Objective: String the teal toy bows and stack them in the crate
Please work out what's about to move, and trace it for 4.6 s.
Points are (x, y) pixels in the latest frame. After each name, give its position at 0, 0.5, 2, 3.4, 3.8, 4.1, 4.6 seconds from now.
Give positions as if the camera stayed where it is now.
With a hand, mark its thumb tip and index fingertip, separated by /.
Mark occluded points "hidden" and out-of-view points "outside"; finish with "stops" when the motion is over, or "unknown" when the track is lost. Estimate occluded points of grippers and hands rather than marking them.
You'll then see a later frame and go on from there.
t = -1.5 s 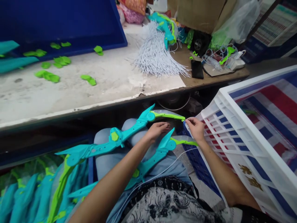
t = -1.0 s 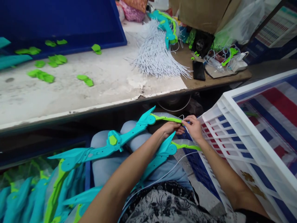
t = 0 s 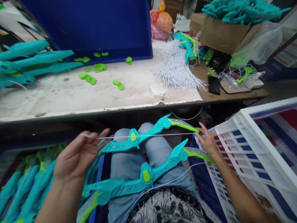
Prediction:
teal and green toy bow: (134, 138) (133, 137) (141, 135) (142, 137) (144, 137) (139, 138) (135, 139)
white bowstring: (148, 135) (135, 157) (105, 176) (153, 157) (162, 150) (136, 160) (123, 152)
left hand: (89, 133)/(87, 135) (76, 169)/(84, 163) (44, 174)/(59, 186) (135, 158)/(138, 158) (154, 154)/(154, 157) (131, 149)/(132, 155) (109, 154)/(116, 151)
right hand: (196, 133)/(198, 122) (182, 124)/(181, 119) (85, 136)/(100, 142) (139, 147)/(132, 130) (139, 143)/(135, 133) (135, 148)/(137, 149) (124, 154)/(133, 153)

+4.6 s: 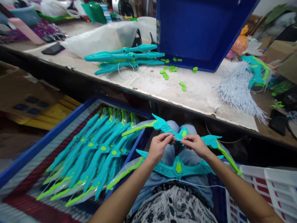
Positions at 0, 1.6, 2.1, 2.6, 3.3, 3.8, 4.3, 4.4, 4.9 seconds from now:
teal and green toy bow: (184, 134) hidden hidden (197, 149) (190, 143) (191, 144) (191, 145) (190, 145) (186, 142)
white bowstring: (179, 140) hidden hidden (160, 154) (163, 147) (164, 148) (161, 149) (160, 151) (163, 152)

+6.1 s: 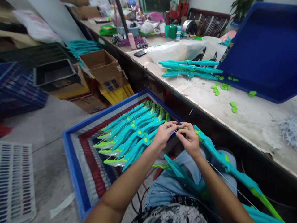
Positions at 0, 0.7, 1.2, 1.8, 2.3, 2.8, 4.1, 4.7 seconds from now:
teal and green toy bow: (226, 160) (226, 161) (226, 161) (230, 162) (230, 165) stops
teal and green toy bow: (200, 188) (200, 188) (200, 188) (200, 188) (200, 188) (206, 189) (207, 188) (208, 197)
white bowstring: (223, 178) (234, 176) (237, 173) (234, 176) (222, 186) (206, 171) stops
left hand: (179, 126)/(179, 128) (177, 126)/(176, 128) (179, 126)/(180, 125) (185, 126)/(188, 127) (166, 149)/(167, 150) (156, 192)/(159, 194) (163, 197)/(162, 201) (186, 210)/(185, 207)
right hand: (177, 134)/(176, 135) (177, 126)/(173, 124) (180, 124)/(176, 123) (189, 127)/(185, 127) (183, 139)/(179, 138) (161, 168)/(160, 159) (165, 161)/(165, 152) (167, 164)/(165, 153)

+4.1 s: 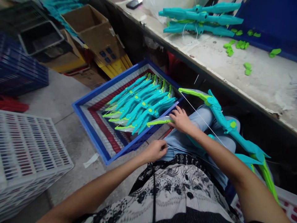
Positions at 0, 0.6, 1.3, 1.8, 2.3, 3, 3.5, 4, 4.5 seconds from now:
teal and green toy bow: (207, 144) (207, 148) (206, 156) (207, 156) (208, 157) (199, 154) (201, 151) (196, 145) (193, 141)
white bowstring: hidden (204, 171) (188, 150) (187, 150) (187, 148) (184, 146) (184, 79) (195, 151) (191, 145)
left hand: (168, 148)/(167, 150) (188, 150)/(186, 151) (163, 102)/(163, 106) (161, 101)/(163, 105) (164, 100)/(164, 99) (164, 99)/(165, 99) (169, 100)/(174, 102) (159, 85)/(158, 87) (163, 89)/(162, 93)
right hand: (168, 123)/(169, 116) (170, 124)/(168, 117) (178, 121)/(172, 119) (177, 121)/(172, 120) (176, 121)/(171, 119) (164, 98)/(166, 101) (196, 66)/(197, 71) (161, 96)/(159, 98) (162, 90)/(155, 89)

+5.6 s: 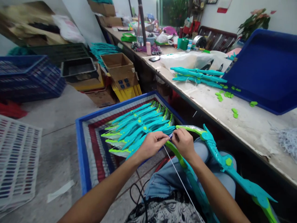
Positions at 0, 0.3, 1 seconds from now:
teal and green toy bow: (228, 162) (231, 166) (225, 173)
teal and green toy bow: (200, 191) (205, 203) (215, 174)
white bowstring: (207, 165) (207, 165) (245, 163)
white bowstring: (183, 186) (176, 187) (205, 143)
left hand: (171, 137)/(172, 141) (151, 147)/(152, 148) (197, 162)/(203, 150)
right hand: (172, 133)/(170, 138) (205, 144)/(207, 140) (214, 160)/(207, 158)

